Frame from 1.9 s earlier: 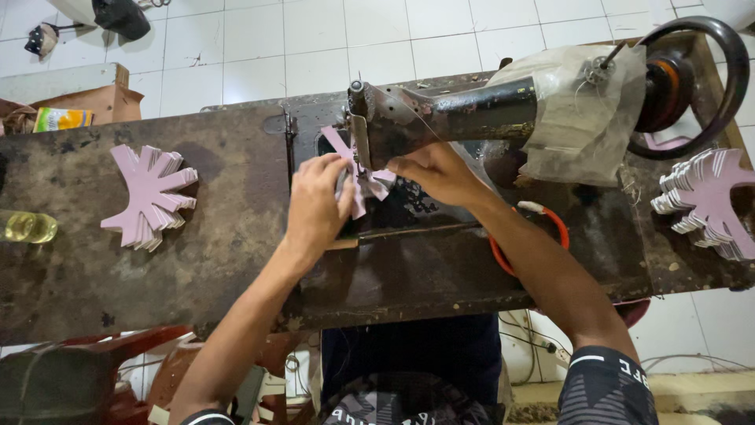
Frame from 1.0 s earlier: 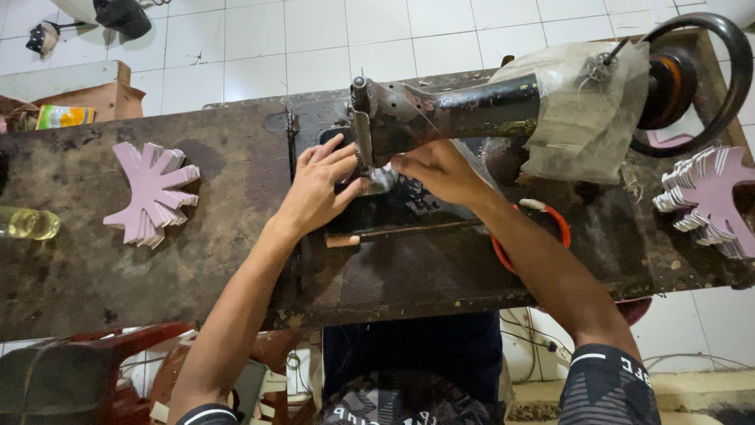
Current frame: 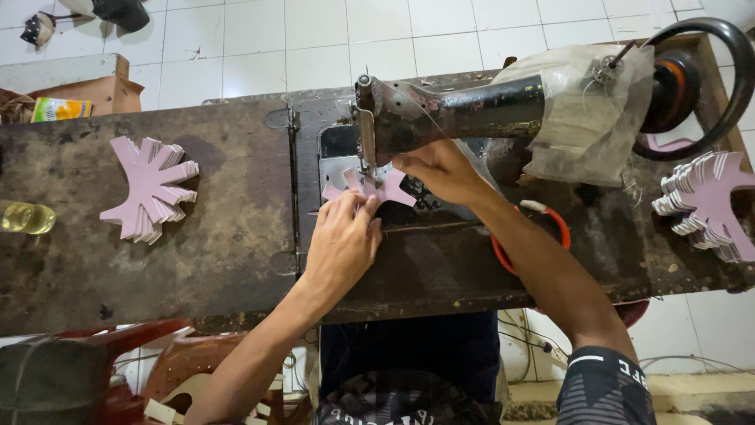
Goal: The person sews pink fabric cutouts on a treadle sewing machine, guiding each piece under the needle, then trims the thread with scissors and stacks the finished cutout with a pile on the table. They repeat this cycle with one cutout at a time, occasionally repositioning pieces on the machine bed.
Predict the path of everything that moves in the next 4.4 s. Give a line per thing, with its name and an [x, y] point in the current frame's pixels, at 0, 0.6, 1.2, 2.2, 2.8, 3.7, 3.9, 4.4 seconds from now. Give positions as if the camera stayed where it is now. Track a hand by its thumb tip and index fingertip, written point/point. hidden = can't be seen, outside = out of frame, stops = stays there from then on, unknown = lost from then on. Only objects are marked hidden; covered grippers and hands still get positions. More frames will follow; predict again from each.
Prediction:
pink fan-shaped fabric cutout: [370, 189] [367, 177] [359, 169] [345, 159] [323, 177] [366, 205] [360, 197] [339, 158]
left hand: [379, 224]/[375, 197] [366, 220]/[367, 193] [349, 172]/[343, 153] [363, 184]/[364, 158] [374, 214]/[344, 177] [379, 224]/[371, 196] [372, 222]/[369, 195] [337, 180]/[346, 164]
right hand: [395, 163]/[412, 173] [394, 162]/[425, 175] [393, 162]/[384, 134] [394, 162]/[383, 141] [395, 162]/[428, 179] [397, 163]/[411, 176] [395, 164]/[409, 173] [393, 162]/[384, 136]

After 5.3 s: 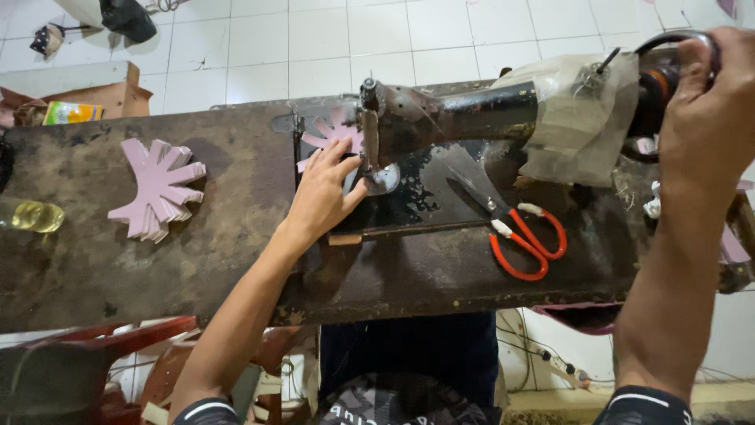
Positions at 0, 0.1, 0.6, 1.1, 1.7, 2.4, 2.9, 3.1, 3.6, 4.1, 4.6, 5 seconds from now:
pink fan-shaped fabric cutout: [336, 137] [336, 140] [335, 138] [335, 138] [335, 138] [335, 138] [335, 138] [335, 138] [343, 115] [340, 93] [620, 253] [752, 188]
pink fan-shaped fabric cutout: [151, 185] [151, 185] [143, 181] [351, 247] [381, 234] [376, 224] [376, 217] [376, 214] [379, 208] stops
orange-handled scissors: [505, 218] [505, 218] [505, 218] [505, 218] [505, 218] [505, 218] [505, 218] [505, 218] [463, 205] [445, 193] [501, 212] [501, 212]
left hand: [364, 182]/[357, 157] [362, 188]/[355, 158] [152, 189]/[123, 187] [337, 256]/[342, 228] [377, 238]/[364, 191] [370, 227]/[364, 186] [366, 222]/[363, 185] [368, 217]/[361, 184] [345, 106]/[323, 100] [322, 68]/[318, 65] [583, 265]/[567, 245] [715, 209]/[733, 178]
right hand: [691, 60]/[704, 45] [688, 55]/[700, 39] [348, 274]/[345, 231] [386, 229]/[386, 197] [403, 141]/[398, 119] [406, 149]/[405, 145] [452, 205]/[456, 153] [494, 236]/[497, 191] [452, 226]/[474, 203] [434, 214]/[457, 194] [604, 279]/[627, 251] outside

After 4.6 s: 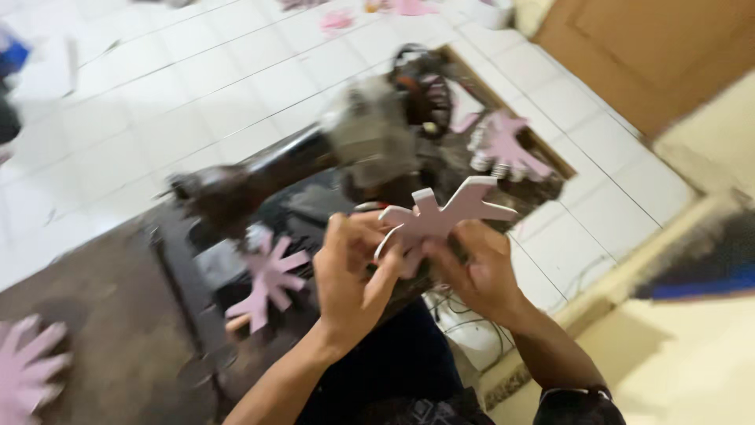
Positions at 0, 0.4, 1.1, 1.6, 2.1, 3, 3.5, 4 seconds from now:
pink fan-shaped fabric cutout: [439, 218] [523, 125] [506, 142] stops
pink fan-shaped fabric cutout: [264, 279] [264, 279] [264, 279] [264, 279] [271, 274] [272, 269] [261, 269] [235, 250]
left hand: [396, 245]/[375, 237] [492, 154]/[487, 129] [478, 164]/[472, 165] [477, 171]/[491, 143] [290, 294]/[282, 283] [278, 285]/[262, 257] [279, 272]/[259, 256] [237, 289]/[219, 266]
right hand: [433, 244]/[439, 215] [539, 127]/[538, 119] [535, 175]/[534, 151] [547, 177]/[554, 150] [318, 269]/[303, 238] [288, 218]/[284, 223] [273, 224]/[268, 226] [267, 222]/[263, 226]

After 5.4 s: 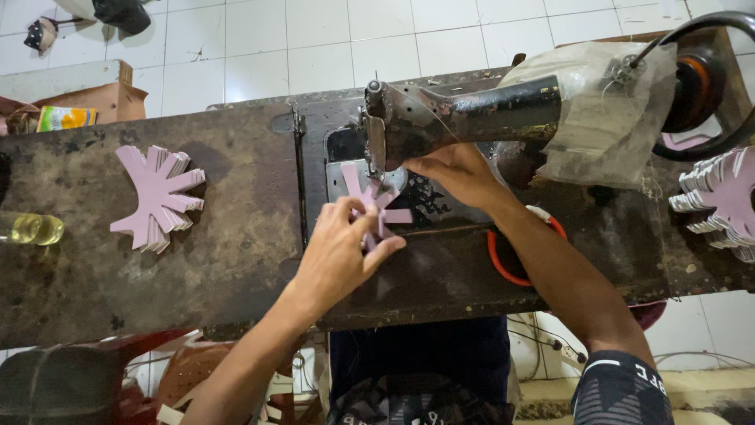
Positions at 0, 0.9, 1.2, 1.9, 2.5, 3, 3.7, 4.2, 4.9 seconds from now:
pink fan-shaped fabric cutout: [370, 210] [386, 198] [383, 193] [364, 168] [356, 161] [344, 179] [375, 207] [377, 197] [363, 182]
left hand: [399, 247]/[377, 220] [406, 240]/[409, 207] [412, 228]/[408, 201] [353, 197]/[356, 162] [374, 190]/[369, 161] [384, 223]/[355, 185] [396, 239]/[402, 214] [407, 237]/[404, 210] [359, 213]/[354, 188]
right hand: [413, 165]/[407, 165] [411, 168]/[413, 179] [407, 166]/[433, 185] [409, 164]/[405, 168] [408, 166]/[400, 161] [408, 167]/[429, 186] [410, 167]/[435, 187] [407, 166]/[443, 183] [409, 167]/[422, 186]

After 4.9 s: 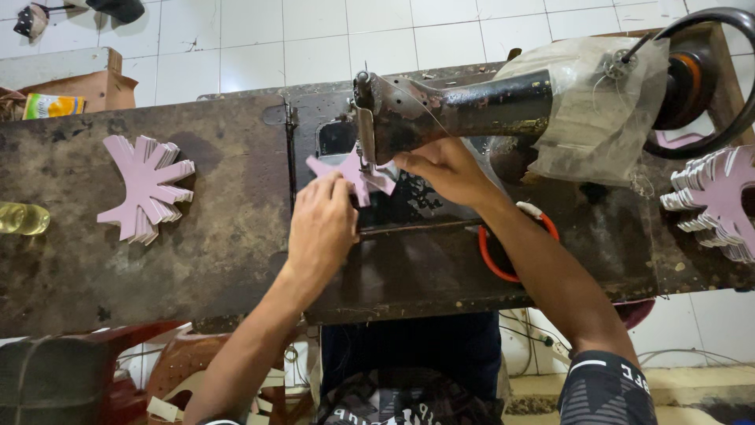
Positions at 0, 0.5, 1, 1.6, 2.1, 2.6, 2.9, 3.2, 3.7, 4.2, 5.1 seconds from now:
pink fan-shaped fabric cutout: [355, 176] [350, 158] [344, 151] [342, 201] [369, 208] [368, 195] [361, 184] [357, 170] [352, 170] [342, 158] [376, 202]
left hand: [349, 207]/[345, 181] [369, 186]/[357, 153] [363, 180]/[363, 153] [388, 231]/[357, 195] [387, 231]/[392, 203] [399, 224]/[392, 202] [399, 219]/[384, 203] [355, 209]/[350, 183] [372, 191]/[359, 158] [367, 183]/[368, 153] [389, 229]/[382, 203]
right hand: [401, 161]/[414, 180] [398, 161]/[415, 179] [397, 161]/[404, 176] [398, 161]/[412, 179] [399, 160]/[423, 179] [398, 160]/[429, 174] [398, 161]/[422, 182] [399, 161]/[416, 183] [395, 159]/[401, 167] [397, 159]/[397, 164] [398, 160]/[427, 181]

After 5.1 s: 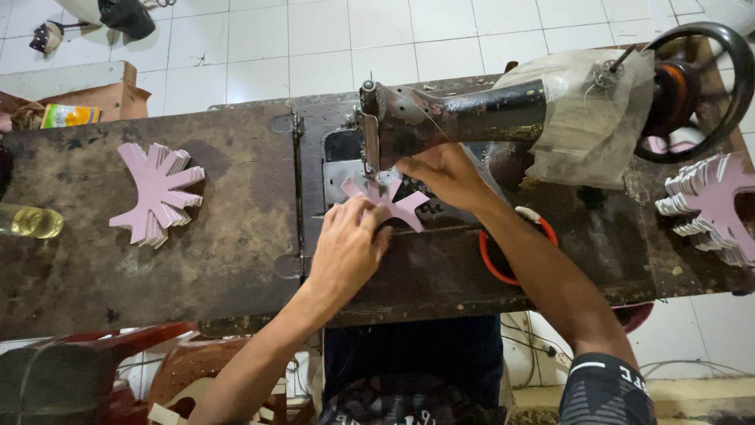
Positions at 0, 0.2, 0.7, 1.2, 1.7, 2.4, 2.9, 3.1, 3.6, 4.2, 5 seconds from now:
pink fan-shaped fabric cutout: [380, 205] [379, 203] [379, 192] [367, 184] [362, 173] [350, 169] [345, 192] [365, 198] [369, 192] [371, 186] [360, 173]
left hand: [392, 231]/[385, 206] [379, 231]/[377, 210] [370, 223]/[375, 200] [344, 197]/[342, 186] [382, 195]/[362, 158] [371, 188]/[374, 158] [380, 227]/[356, 202] [395, 234]/[373, 208] [381, 230]/[377, 204] [380, 226]/[378, 196] [341, 183]/[341, 173]
right hand: [400, 166]/[428, 186] [402, 166]/[422, 184] [399, 166]/[397, 165] [398, 165]/[430, 184] [399, 166]/[411, 184] [402, 165]/[403, 172] [406, 170]/[424, 179] [406, 167]/[397, 159] [400, 165]/[416, 184] [400, 166]/[429, 179] [398, 166]/[397, 169]

